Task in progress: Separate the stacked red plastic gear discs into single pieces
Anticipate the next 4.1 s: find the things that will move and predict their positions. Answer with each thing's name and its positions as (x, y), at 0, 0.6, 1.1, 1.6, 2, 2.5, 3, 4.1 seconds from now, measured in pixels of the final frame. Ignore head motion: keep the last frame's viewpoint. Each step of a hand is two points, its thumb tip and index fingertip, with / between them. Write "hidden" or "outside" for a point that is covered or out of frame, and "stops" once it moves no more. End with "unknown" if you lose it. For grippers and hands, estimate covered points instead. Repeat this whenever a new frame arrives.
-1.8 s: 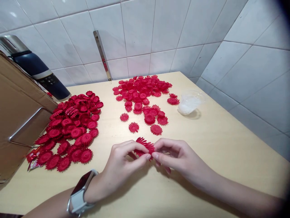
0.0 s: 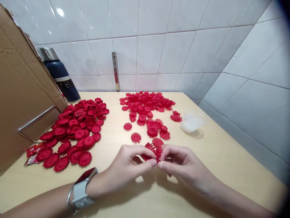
thin red toothed disc: (158, 153) (155, 157) (139, 129) stops
thin red toothed disc: (150, 150) (147, 152) (127, 124) (149, 150) (150, 158) (152, 152) (151, 157) (151, 159)
left hand: (155, 162)/(159, 166) (151, 160)/(154, 167) (131, 130)/(134, 126) (142, 155)/(147, 151) (146, 163)/(157, 157) (151, 160)/(150, 155) (150, 156)/(149, 155) (153, 160)/(149, 167)
right hand: (157, 167)/(162, 165) (157, 163)/(162, 165) (174, 130)/(174, 119) (154, 160)/(153, 161) (155, 161)/(153, 157) (157, 156)/(155, 158) (160, 160)/(159, 162) (155, 162)/(161, 165)

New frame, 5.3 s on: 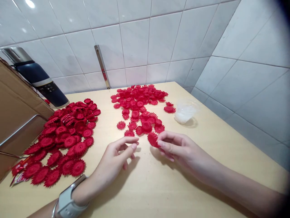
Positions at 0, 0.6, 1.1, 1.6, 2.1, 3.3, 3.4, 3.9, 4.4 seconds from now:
stack of red toothed discs: (81, 148) (81, 148) (81, 149) (97, 147) (117, 146) (116, 150) (115, 151) (110, 146) (114, 151)
left hand: (137, 144)/(139, 141) (137, 155)/(142, 143) (89, 148)/(86, 146) (87, 129)/(95, 132) (118, 131)/(113, 159) (113, 130)/(107, 167) (111, 128)/(119, 166) (111, 128)/(116, 152) (133, 160)/(114, 160)
right hand: (156, 143)/(160, 149) (155, 153)/(147, 151) (156, 154)/(152, 166) (154, 154)/(153, 169) (151, 156)/(154, 173) (177, 110)/(173, 119) (177, 111)/(173, 120) (177, 116)/(173, 126) (179, 115)/(175, 124)

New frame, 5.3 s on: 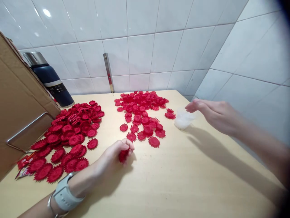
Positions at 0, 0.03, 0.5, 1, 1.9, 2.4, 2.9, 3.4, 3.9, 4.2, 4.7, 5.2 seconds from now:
stack of red toothed discs: (123, 156) (124, 156) (134, 156) (140, 157) (139, 160) (138, 160) (140, 161) (140, 162) (118, 115) (127, 118) (137, 130) (138, 133)
left hand: (129, 150)/(130, 154) (129, 153)/(131, 153) (144, 162)/(139, 150) (149, 169)/(152, 149) (148, 173)/(151, 154) (147, 173)/(147, 154) (147, 174)/(149, 153) (148, 177)/(149, 156) (123, 119)/(122, 109) (132, 124)/(131, 113) (142, 136)/(147, 125) (144, 140)/(148, 128)
right hand: (195, 102)/(187, 112) (194, 101)/(186, 112) (194, 98)/(183, 108) (155, 173)/(142, 147) (155, 196)/(140, 157) (156, 210)/(138, 167) (155, 201)/(137, 167) (157, 197)/(139, 168) (141, 141)/(131, 133) (139, 114)/(133, 109) (145, 146)/(135, 124) (146, 154)/(136, 129)

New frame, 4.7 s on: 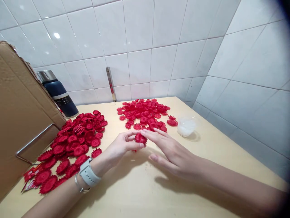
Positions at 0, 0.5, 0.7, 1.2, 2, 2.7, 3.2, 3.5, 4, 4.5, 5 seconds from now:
stack of red toothed discs: (140, 139) (141, 142) (141, 143) (143, 143) (151, 145) (154, 152) (159, 147) (161, 145) (165, 144) (156, 150) (167, 145)
left hand: (145, 145)/(150, 134) (148, 149)/(151, 137) (148, 148)/(151, 137) (149, 150)/(151, 139) (145, 148)/(144, 134) (154, 156)/(156, 152) (145, 145)/(148, 144) (144, 145)/(146, 144) (145, 146)/(147, 144) (156, 161)/(160, 161) (151, 152)/(159, 156)
right hand: (149, 156)/(139, 133) (151, 164)/(140, 138) (150, 165)/(138, 138) (151, 164)/(139, 140) (155, 147)/(146, 134) (154, 160)/(145, 148) (156, 139)/(156, 145) (152, 132)/(152, 134) (155, 128)/(156, 135) (149, 152)/(145, 147) (162, 135)/(157, 141)

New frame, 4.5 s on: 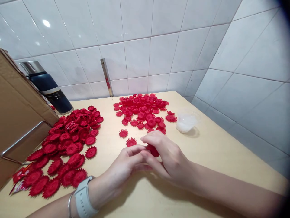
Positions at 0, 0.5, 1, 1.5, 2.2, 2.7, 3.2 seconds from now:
stack of red toothed discs: (153, 150) (165, 145) (153, 136) (145, 129) (155, 116) (166, 104) (162, 107)
left hand: (153, 161)/(157, 161) (148, 151)/(156, 156) (141, 145)/(153, 152) (136, 125)/(145, 130) (142, 87)/(161, 84) (166, 94)/(177, 84) unknown
right hand: (145, 153)/(141, 148) (160, 134)/(154, 140) (141, 156)/(136, 143) (142, 128)/(134, 122) (144, 93)/(139, 72) (174, 69)/(155, 62) (168, 77)/(150, 70)

